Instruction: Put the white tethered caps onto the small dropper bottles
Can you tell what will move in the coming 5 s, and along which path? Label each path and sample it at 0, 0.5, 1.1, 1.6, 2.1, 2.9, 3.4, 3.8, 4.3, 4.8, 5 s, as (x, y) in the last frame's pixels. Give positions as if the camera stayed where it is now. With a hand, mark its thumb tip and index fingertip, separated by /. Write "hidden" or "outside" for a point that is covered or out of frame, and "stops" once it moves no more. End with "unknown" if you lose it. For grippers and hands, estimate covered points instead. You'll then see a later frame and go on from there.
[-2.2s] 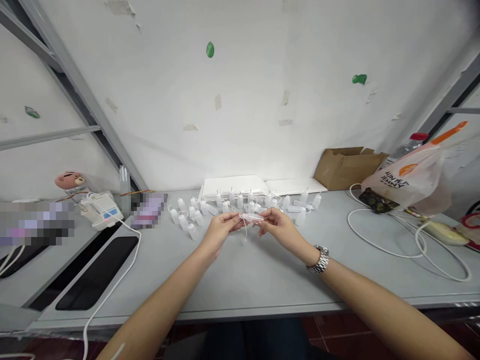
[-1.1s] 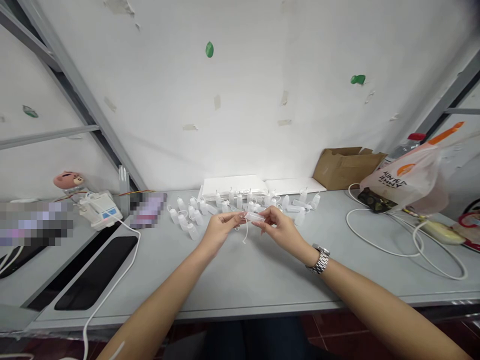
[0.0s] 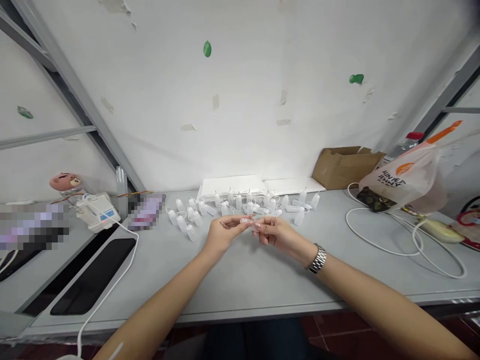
small translucent dropper bottle: (249, 223) (245, 222) (200, 194) (182, 191) (180, 190) (193, 193) (194, 192) (196, 193) (234, 213) (236, 218) (236, 219)
white tethered cap: (252, 227) (251, 228) (232, 224) (228, 229) (228, 229) (228, 229) (228, 229) (228, 229) hidden hidden hidden
white nozzle cap with tether: hidden hidden hidden hidden hidden hidden hidden (222, 211) (249, 209) (244, 214) (245, 214)
left hand: (250, 223)/(251, 219) (253, 225)/(252, 217) (205, 195)/(203, 186) (188, 190)/(187, 182) (185, 189)/(185, 181) (199, 193)/(198, 185) (201, 193)/(200, 186) (202, 194)/(202, 187) (238, 215)/(240, 206) (241, 221)/(245, 208) (238, 223)/(245, 207)
right hand: (255, 225)/(257, 230) (253, 222)/(254, 234) (246, 232)/(239, 230) (232, 206)/(225, 203) (233, 207)/(229, 208) (235, 216)/(230, 217) (219, 221)/(222, 216) (223, 214)/(223, 212) (250, 210)/(248, 208) (246, 215)/(243, 213) (247, 216)/(244, 213)

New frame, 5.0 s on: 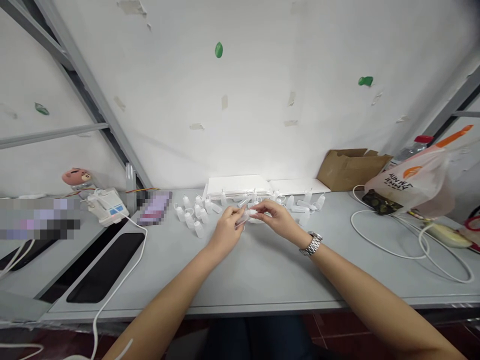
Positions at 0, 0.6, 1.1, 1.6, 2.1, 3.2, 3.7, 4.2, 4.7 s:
right hand: (254, 215)/(251, 212) (255, 212)/(254, 217) (254, 209)/(262, 223) (252, 213)/(253, 216) (258, 205)/(252, 203) (259, 208)/(255, 208) (266, 200)/(256, 200) (265, 202)/(259, 210) (263, 202)/(257, 209)

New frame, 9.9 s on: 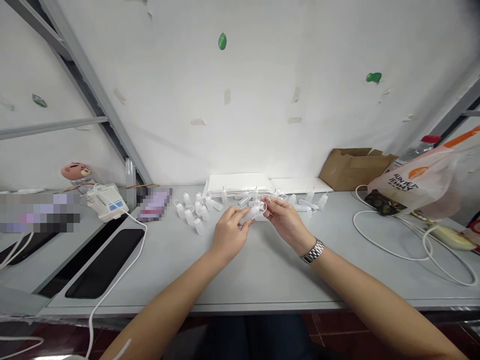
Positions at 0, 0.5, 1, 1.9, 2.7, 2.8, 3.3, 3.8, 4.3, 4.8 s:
small translucent dropper bottle: (252, 213) (252, 213) (254, 216) (255, 213) (309, 189) (302, 190) (294, 199) (292, 200) hidden hidden
white tethered cap: hidden hidden hidden hidden hidden (242, 223) (242, 223) (242, 223) (243, 222) (240, 210)
white nozzle cap with tether: (262, 207) (262, 208) (263, 210) (262, 208) (313, 180) (306, 182) (298, 191) (296, 191) hidden hidden
small translucent dropper bottle: hidden hidden hidden hidden hidden hidden hidden hidden (291, 199) (304, 178)
left hand: (250, 220)/(253, 208) (251, 220)/(253, 209) (253, 223)/(254, 212) (252, 220)/(254, 210) (246, 216)/(250, 206) (241, 214)/(247, 204) (238, 218)/(239, 212) (229, 220)/(231, 215) (240, 225)/(245, 226) (236, 201)/(235, 202)
right hand: (266, 201)/(264, 201) (265, 202)/(264, 204) (264, 202)/(262, 207) (266, 202)/(262, 206) (312, 174)/(311, 179) (307, 178)/(306, 183) (298, 185)/(299, 190) (296, 187)/(297, 189) (291, 199)/(294, 197) (299, 179)/(300, 178)

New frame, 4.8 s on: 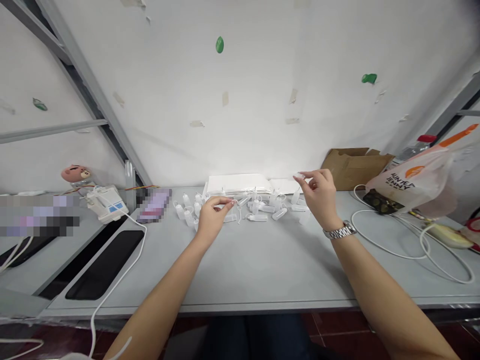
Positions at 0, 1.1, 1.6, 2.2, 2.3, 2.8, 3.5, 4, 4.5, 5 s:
white tethered cap: (239, 211) (246, 219) (248, 216) (250, 214) (250, 214) (249, 214) (249, 214) (248, 221) (248, 221) (254, 222)
small translucent dropper bottle: (301, 178) (252, 219) (254, 216) (255, 213) (255, 213) (255, 211) (253, 214) (251, 216) (252, 219) (254, 227)
left hand: (234, 202)/(234, 203) (247, 214)/(249, 212) (250, 214)/(252, 208) (253, 215)/(253, 205) (253, 216)/(253, 203) (250, 217)/(253, 206) (250, 213)/(247, 197) (254, 215)/(251, 206) (251, 213)/(252, 207) (254, 216)/(258, 210)
right hand: (297, 180)/(297, 178) (247, 226)/(247, 225) (250, 222)/(251, 221) (252, 221)/(254, 219) (252, 221)/(253, 219) (250, 222)/(252, 222) (249, 223)/(249, 220) (249, 224)/(249, 222) (247, 225)/(251, 232) (254, 228)/(254, 235)

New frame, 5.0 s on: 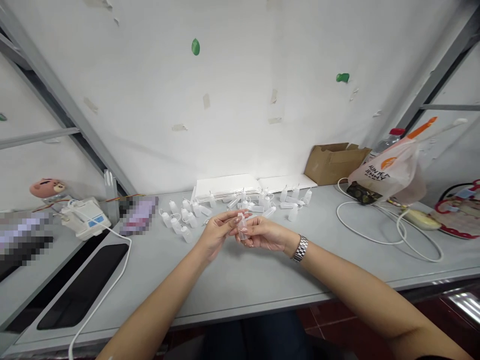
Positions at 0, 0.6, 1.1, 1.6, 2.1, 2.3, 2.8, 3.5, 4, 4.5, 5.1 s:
small translucent dropper bottle: (242, 229) (210, 202) (203, 198) (203, 200) (206, 202) (213, 205) (228, 213) (232, 218) stops
white nozzle cap with tether: hidden hidden hidden hidden (235, 199) (231, 191) (233, 208) (237, 212) stops
left hand: (241, 218)/(246, 211) (212, 200)/(211, 194) (206, 197)/(203, 192) (207, 198)/(205, 192) (213, 200)/(209, 194) (221, 205)/(218, 198) (235, 216)/(233, 207) (239, 218)/(236, 202) (240, 220)/(236, 200) (238, 224)/(230, 199) (232, 223)/(239, 203)
right hand: (242, 230)/(242, 237) (259, 197)/(254, 192) (249, 190)/(244, 191) (241, 201)/(242, 205) (237, 196)/(240, 198) (233, 186)/(236, 190) (236, 200)/(237, 205) (242, 211)/(239, 204) (243, 214)/(241, 216) (243, 215)/(242, 217) (239, 213)/(247, 222)

